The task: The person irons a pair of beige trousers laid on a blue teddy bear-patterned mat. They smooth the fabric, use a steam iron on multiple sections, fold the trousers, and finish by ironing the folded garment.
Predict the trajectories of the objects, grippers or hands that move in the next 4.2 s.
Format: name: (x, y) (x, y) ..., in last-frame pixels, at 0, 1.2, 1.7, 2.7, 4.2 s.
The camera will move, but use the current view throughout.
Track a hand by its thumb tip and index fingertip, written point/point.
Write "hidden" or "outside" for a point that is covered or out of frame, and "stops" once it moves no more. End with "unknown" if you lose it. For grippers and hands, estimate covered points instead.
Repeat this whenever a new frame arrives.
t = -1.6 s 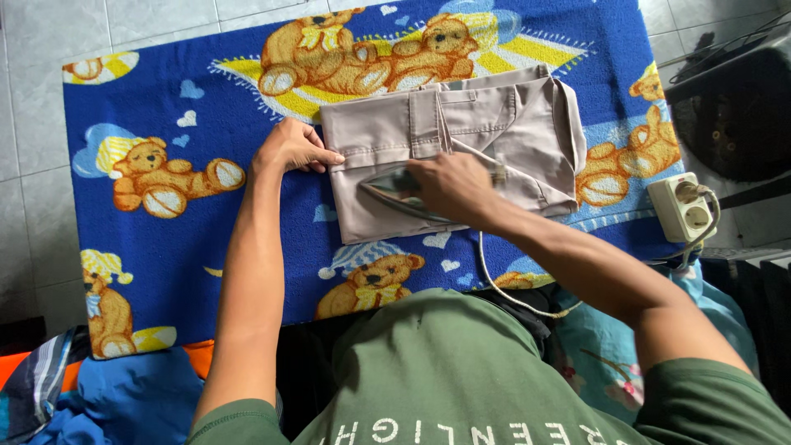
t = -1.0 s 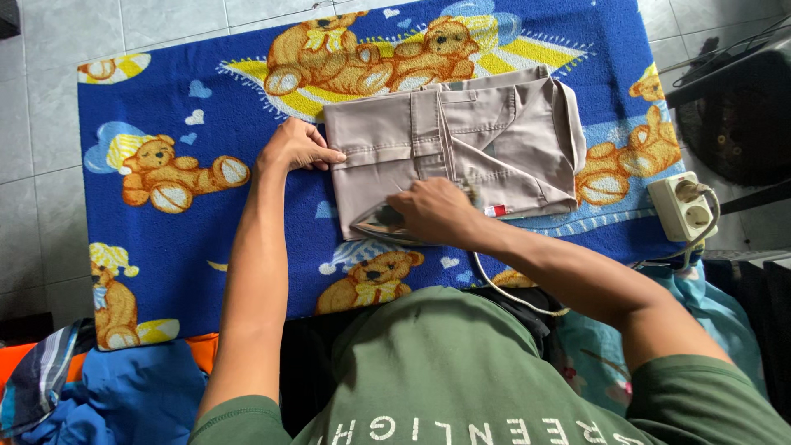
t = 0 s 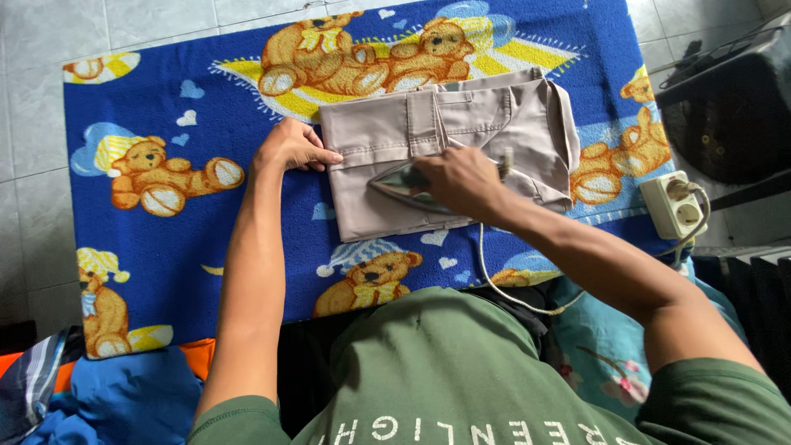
beige trousers: (445, 151) (445, 151) (441, 155) (418, 173) (392, 145)
clothes iron: (429, 185) (496, 212) (651, 68) (588, 111) (630, 83)
left hand: (338, 159)/(321, 156) (349, 153)/(329, 159) (355, 152)/(342, 152) (326, 172)/(318, 172) (433, 104)/(401, 97)
right hand: (415, 184)/(424, 173) (490, 201)/(493, 190) (703, 44)/(674, 74) (574, 133)/(610, 135) (451, 106)/(403, 121)

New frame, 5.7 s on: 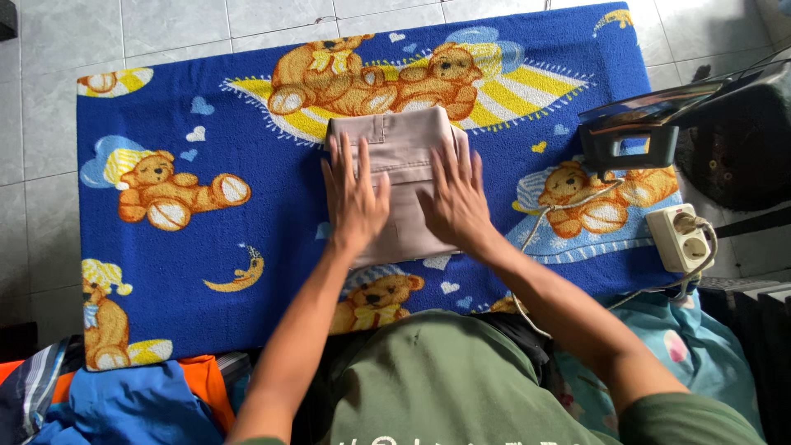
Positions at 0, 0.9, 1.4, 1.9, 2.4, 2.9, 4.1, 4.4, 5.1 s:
clothes iron: (640, 127) (640, 127) (640, 127) (640, 127) (593, 109) (405, 207) (378, 226) (419, 232) (404, 242)
left hand: (385, 173)/(358, 136) (392, 188)/(362, 148) (398, 214)/(361, 171) (388, 217)/(343, 183) (366, 251)/(337, 257) (357, 258)/(344, 268) (356, 266)/(345, 268) (355, 266)/(344, 273) (351, 273)/(345, 273)
right hand: (422, 192)/(440, 150) (407, 176)/(430, 131) (412, 223)/(429, 173) (622, 155)/(668, 156) (593, 116)/(613, 107) (385, 212)/(404, 188) (342, 229)/(363, 207) (405, 235)/(419, 219) (383, 253)/(399, 230)

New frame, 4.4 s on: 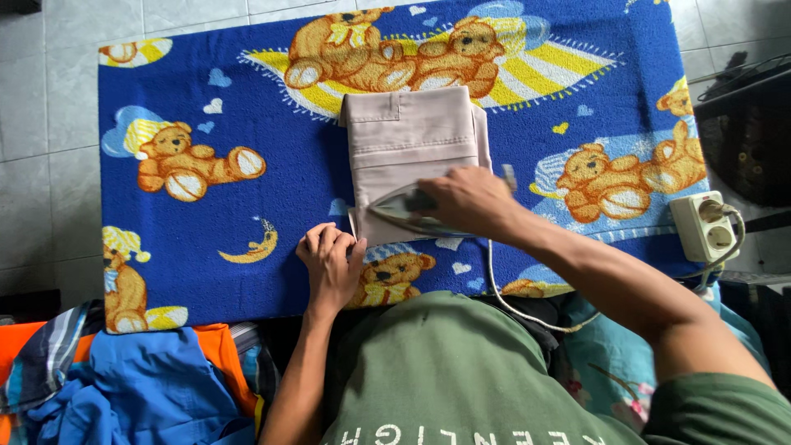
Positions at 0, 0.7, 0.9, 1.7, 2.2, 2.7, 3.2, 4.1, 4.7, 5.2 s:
clothes iron: (430, 208) (415, 217) (394, 222) (419, 214) (446, 185) (458, 203) (395, 190) (410, 221) (452, 238) (396, 222)
left hand: (364, 241)/(353, 248) (360, 249)/(354, 248) (352, 254)/(347, 248) (362, 255)/(354, 250) stops
right hand: (415, 212)/(430, 197) (393, 229)/(409, 206) (368, 233)/(379, 208) (403, 225)/(418, 205) (427, 189)/(451, 176) (443, 206)/(463, 191) (366, 191)/(392, 178) (394, 230)/(409, 210) (438, 255)/(458, 237) (374, 229)/(393, 209)

